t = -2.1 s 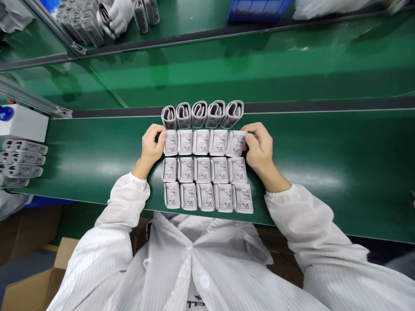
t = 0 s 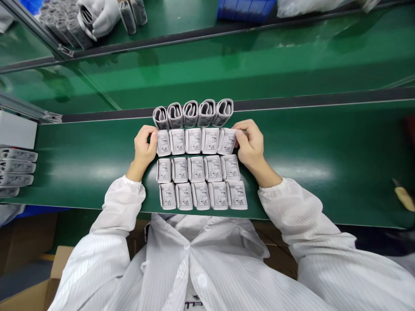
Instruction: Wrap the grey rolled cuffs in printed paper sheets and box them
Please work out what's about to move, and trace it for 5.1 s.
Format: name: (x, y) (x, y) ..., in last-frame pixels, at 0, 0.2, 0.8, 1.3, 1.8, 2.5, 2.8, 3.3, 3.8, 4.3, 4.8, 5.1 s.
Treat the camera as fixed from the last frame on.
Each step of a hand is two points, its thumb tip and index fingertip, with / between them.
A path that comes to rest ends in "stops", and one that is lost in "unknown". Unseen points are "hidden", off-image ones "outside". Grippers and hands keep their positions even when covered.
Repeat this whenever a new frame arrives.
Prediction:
right hand: (236, 130)/(232, 134) (238, 129)/(232, 134) (239, 128)/(232, 134) (243, 126)/(236, 133) (245, 124)/(236, 131) (244, 124)/(236, 132) stops

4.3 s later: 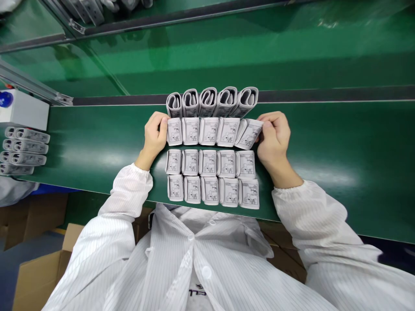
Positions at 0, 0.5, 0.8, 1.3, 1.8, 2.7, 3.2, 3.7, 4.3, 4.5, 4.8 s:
row of five grey rolled cuffs: (208, 130) (209, 131) (209, 130) (209, 129) (209, 128) (205, 120) stops
row of five grey rolled cuffs: (208, 162) (208, 162) (208, 162) (208, 162) (208, 162) (207, 161) (211, 151) stops
left hand: (166, 117)/(169, 125) (167, 118)/(168, 126) (167, 117)/(167, 125) (168, 117)/(167, 124) (168, 117)/(167, 124) (181, 141)/(173, 148) (177, 138)/(171, 135) stops
right hand: (266, 120)/(257, 127) (267, 119)/(257, 127) (267, 119)/(256, 125) (265, 119)/(256, 125) (265, 119)/(256, 125) (238, 143)/(251, 153) (254, 131)/(261, 146) (257, 134)/(261, 145) (258, 134)/(261, 145) (257, 133)/(261, 145) (258, 129)/(261, 145)

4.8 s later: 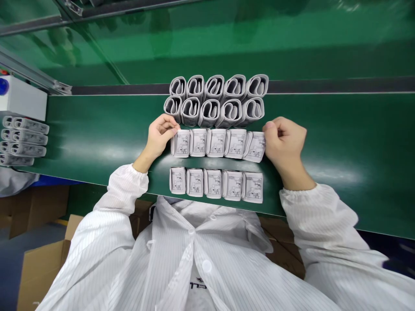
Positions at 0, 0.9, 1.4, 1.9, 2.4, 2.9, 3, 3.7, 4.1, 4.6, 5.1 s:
left hand: (179, 129)/(172, 127) (180, 127)/(171, 126) (176, 124)/(166, 123) stops

